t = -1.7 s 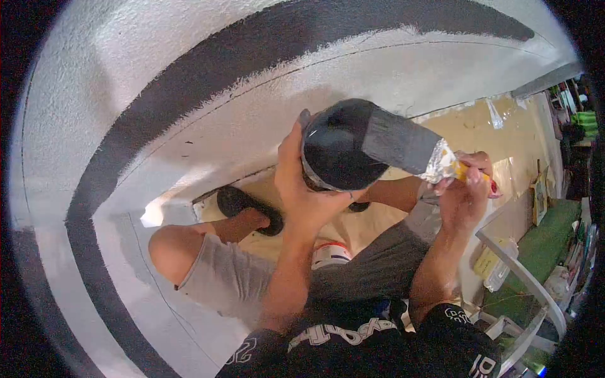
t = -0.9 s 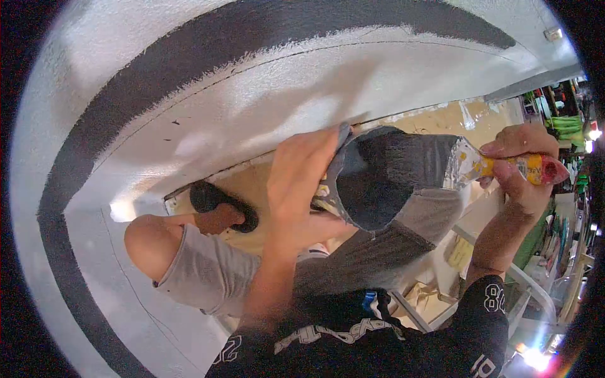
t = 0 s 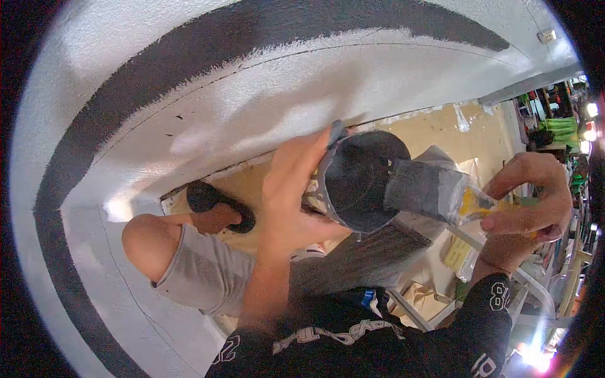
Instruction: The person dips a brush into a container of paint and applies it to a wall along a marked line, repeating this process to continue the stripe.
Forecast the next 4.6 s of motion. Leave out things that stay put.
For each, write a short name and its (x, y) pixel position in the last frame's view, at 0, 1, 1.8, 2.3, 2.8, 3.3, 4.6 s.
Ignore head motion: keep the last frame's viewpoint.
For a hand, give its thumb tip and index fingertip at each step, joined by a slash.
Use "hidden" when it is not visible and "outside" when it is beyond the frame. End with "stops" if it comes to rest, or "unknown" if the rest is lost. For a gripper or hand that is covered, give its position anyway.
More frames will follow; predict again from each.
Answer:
paintbrush with yellow and red handle: (461, 198) (442, 90) (420, 86) (418, 93) (377, 98) (393, 89) (412, 90)
paint-smeared yellow container: (361, 181) (303, 164) (291, 181) (253, 201) (256, 200) (249, 204) hidden
left hand: (362, 206)/(332, 131) (341, 203)/(261, 129) (329, 218)/(257, 151) (271, 224)/(214, 193) (284, 223)/(221, 184) (261, 222)/(210, 190) unknown
right hand: (482, 233)/(494, 218) (448, 115)/(450, 109) (418, 109)/(423, 102) (420, 119)/(428, 115) (375, 124)/(395, 110) (393, 115)/(405, 104) (399, 116)/(411, 105)

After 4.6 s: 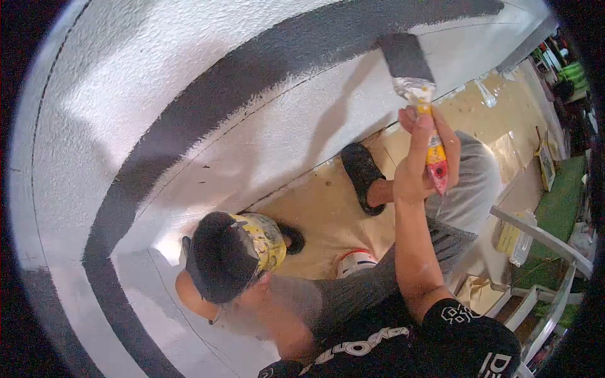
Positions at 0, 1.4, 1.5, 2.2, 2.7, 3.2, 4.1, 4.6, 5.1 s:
paintbrush with yellow and red handle: (417, 93) (411, 96) (372, 103) (314, 131) (279, 151) (344, 122) (330, 123) (302, 146) (235, 200)
paint-smeared yellow container: hidden (231, 257) (230, 258) (217, 267) (174, 298) (184, 299) (185, 292) (190, 308) (191, 292)
right hand: (410, 124)/(420, 109) (401, 122)/(409, 111) (371, 136)/(380, 121) (337, 157)/(343, 142) (291, 180)/(300, 164) (344, 157)/(354, 140) (345, 156)/(355, 138) (313, 183)/(318, 166) (243, 222)/(247, 212)

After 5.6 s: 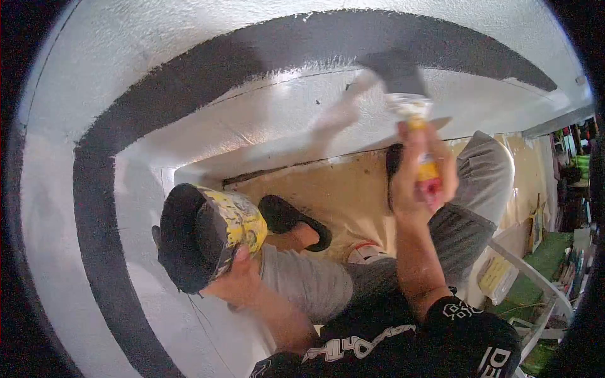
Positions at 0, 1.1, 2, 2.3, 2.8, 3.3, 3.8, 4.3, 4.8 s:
paintbrush with yellow and red handle: (411, 109) (455, 107) (461, 107) (377, 123) (484, 116) (414, 115) (420, 110) (493, 119) (398, 122)
paint-smeared yellow container: (209, 235) (212, 234) (223, 224) (220, 222) (227, 216) (229, 216) (235, 211) stops
left hand: (235, 237)/(174, 236) (247, 247)/(165, 235) (251, 233)/(188, 225) (242, 224)/(190, 229) (249, 221)/(190, 217) (246, 222)/(193, 227) (257, 218)/(201, 224) (255, 219)/(197, 219) (260, 216)/(203, 225)
right hand: (411, 137)/(421, 129) (448, 133)/(454, 126) (466, 132)/(468, 130) (388, 147)/(403, 135) (483, 135)/(483, 130) (414, 141)/(431, 128) (422, 141)/(439, 130) (484, 139)/(488, 132) (401, 148)/(423, 132)

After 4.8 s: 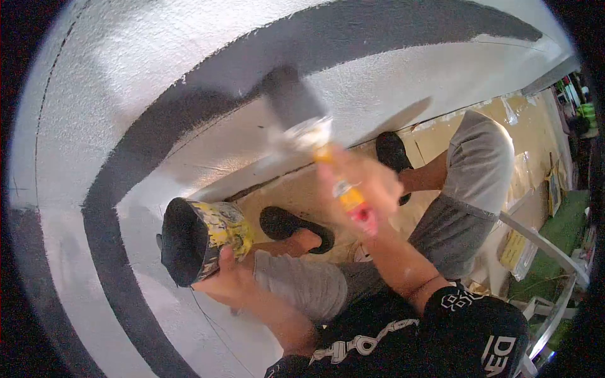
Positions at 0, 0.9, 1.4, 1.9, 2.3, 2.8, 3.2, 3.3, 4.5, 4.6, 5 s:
paintbrush with yellow and red handle: (311, 137) (293, 131) (284, 143) (151, 177) (171, 145) (144, 171) (146, 174) (141, 184) (156, 166) (157, 160) (151, 180)
paint-smeared yellow container: (205, 239) (201, 243) (192, 244) (187, 236) (182, 250) (183, 246) (186, 243) (187, 242) (184, 249) stops
left hand: (219, 240)/(184, 251) (215, 245)/(182, 254) (214, 245)/(176, 252) (215, 236)/(167, 249) (207, 247)/(162, 257) (207, 242)/(161, 254) (212, 240)/(164, 250) (211, 240)/(166, 249) (208, 246)/(163, 256) stops
right hand: (324, 161)/(338, 141) (299, 155)/(309, 140) (305, 163)/(310, 147) (168, 180)/(150, 184) (175, 140)/(166, 149) (148, 168)/(141, 170) (149, 172)/(143, 168) (142, 187)/(139, 177) (151, 155)/(136, 163) (155, 149)/(142, 157) (149, 184)/(144, 172)

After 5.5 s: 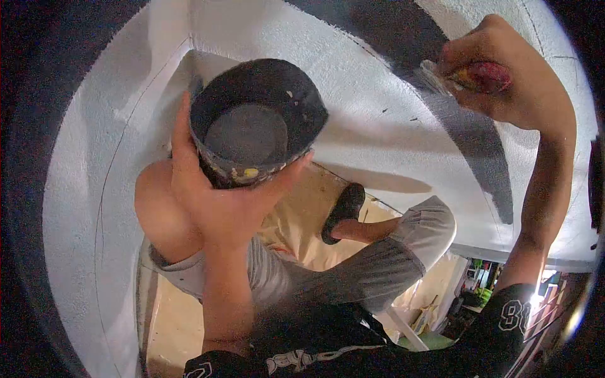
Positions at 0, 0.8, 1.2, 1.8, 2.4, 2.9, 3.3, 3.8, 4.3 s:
paintbrush with yellow and red handle: (440, 77) (448, 87) (445, 82) (389, 10) (498, 107) (423, 124) (422, 126) (391, 115) (402, 150)
paint-smeared yellow container: (256, 124) (258, 122) (258, 122) (260, 120) (321, 128) (341, 144) (357, 156) (344, 139) (346, 139)
left hand: (291, 156)/(201, 92) (295, 154)/(200, 93) (295, 156)/(197, 95) (293, 153)/(203, 88) (327, 168)/(256, 90) (351, 178)/(303, 97) (361, 193)/(320, 106) (353, 181)/(306, 98) (350, 170)/(314, 93)
right hand: (466, 93)/(447, 71) (467, 107)/(481, 102) (461, 96)/(474, 93) (414, 35)/(423, 17) (517, 81)/(510, 60) (466, 140)/(450, 110) (472, 173)/(458, 143) (446, 170)/(434, 146) (451, 170)/(438, 140)

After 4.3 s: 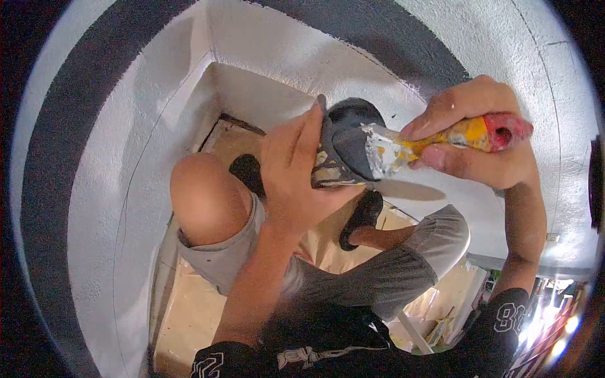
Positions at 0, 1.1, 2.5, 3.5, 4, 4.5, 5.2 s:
paintbrush with yellow and red handle: (389, 150) (435, 138) (444, 134) hidden hidden (375, 37) (412, 54)
paint-smeared yellow container: (348, 144) (363, 160) (356, 153) (321, 140) (318, 141) (310, 141) (309, 142)
left hand: (355, 173)/(316, 103) (370, 190)/(335, 111) (363, 182)/(326, 106) (337, 170)/(280, 101) (336, 169)/(274, 100) (332, 168)/(266, 102) (330, 171)/(262, 104)
right hand: (436, 167)/(423, 140) (482, 163)/(470, 131) (474, 179)/(470, 152) unknown

